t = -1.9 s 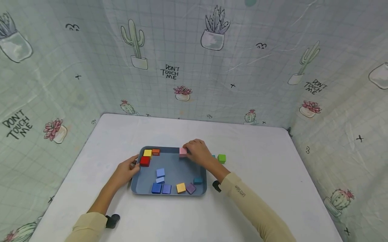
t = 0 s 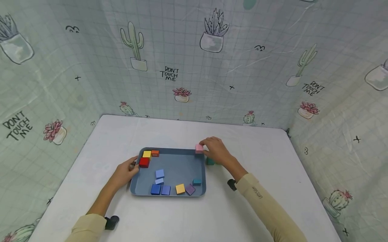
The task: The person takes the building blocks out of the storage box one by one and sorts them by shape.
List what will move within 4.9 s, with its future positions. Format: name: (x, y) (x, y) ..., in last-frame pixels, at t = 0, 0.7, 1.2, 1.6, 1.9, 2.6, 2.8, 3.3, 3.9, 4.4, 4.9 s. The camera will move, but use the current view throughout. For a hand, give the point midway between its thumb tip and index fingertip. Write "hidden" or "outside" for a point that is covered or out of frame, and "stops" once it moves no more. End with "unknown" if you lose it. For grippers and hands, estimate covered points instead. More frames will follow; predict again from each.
pink cube: (199, 149) (210, 147) (216, 148) (218, 148) (219, 148) (220, 148) (221, 149) (222, 149) (227, 149) (229, 152) (230, 157)
right hand: (200, 149) (211, 148) (217, 148) (219, 148) (220, 148) (221, 149) (222, 149) (223, 149) (228, 149) (230, 152) (232, 157)

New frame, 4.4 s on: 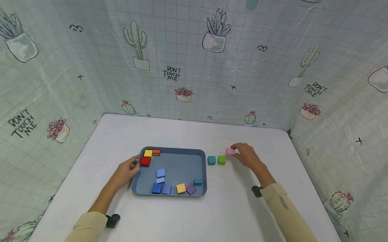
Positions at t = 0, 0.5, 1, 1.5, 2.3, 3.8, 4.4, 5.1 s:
pink cube: (230, 152) (232, 157) stops
right hand: (231, 152) (233, 157) (232, 160) (231, 160) (224, 150) (195, 161) (190, 168) unknown

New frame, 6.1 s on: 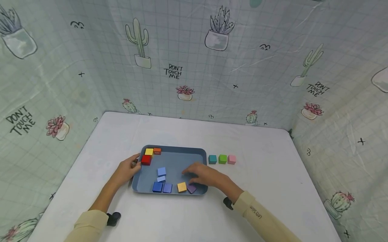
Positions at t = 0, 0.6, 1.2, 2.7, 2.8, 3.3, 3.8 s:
orange-yellow cube: (182, 187) (182, 187) (182, 187) (183, 183) (184, 182) (185, 179) (189, 176)
right hand: (184, 180) (183, 184) (180, 186) (183, 184) (183, 184) (184, 180) (189, 177)

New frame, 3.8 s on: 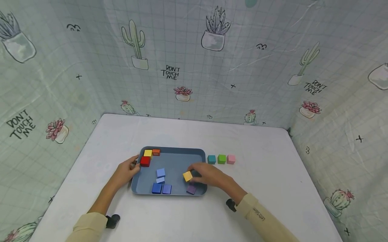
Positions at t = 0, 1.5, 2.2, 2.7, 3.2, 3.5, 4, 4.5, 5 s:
orange-yellow cube: (188, 176) (197, 170) (205, 164) (212, 161) (219, 159) (225, 158) (233, 157) (239, 157) (242, 159)
right hand: (188, 178) (198, 171) (205, 166) (212, 162) (219, 160) (225, 159) (232, 158) (239, 159) (242, 161)

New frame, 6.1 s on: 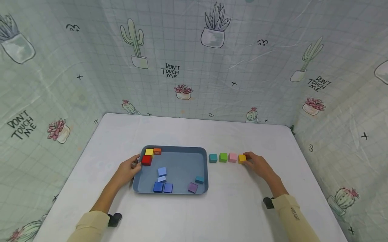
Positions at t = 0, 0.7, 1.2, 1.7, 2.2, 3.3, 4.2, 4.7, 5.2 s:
right hand: (243, 159) (241, 157) (231, 152) (216, 155) (202, 159) (186, 163) (170, 176) (165, 180) (163, 182)

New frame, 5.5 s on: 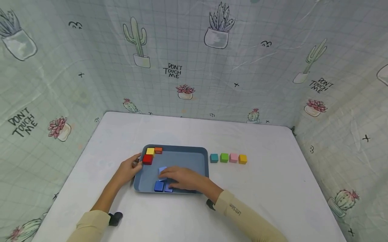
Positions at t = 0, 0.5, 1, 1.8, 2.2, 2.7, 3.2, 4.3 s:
dark blue cube: (159, 186) (159, 186) (159, 188) (161, 186) (162, 185) (164, 179) (170, 174) (185, 167)
right hand: (162, 184) (161, 185) (157, 188) (158, 187) (159, 186) (162, 181) (167, 176) (183, 169)

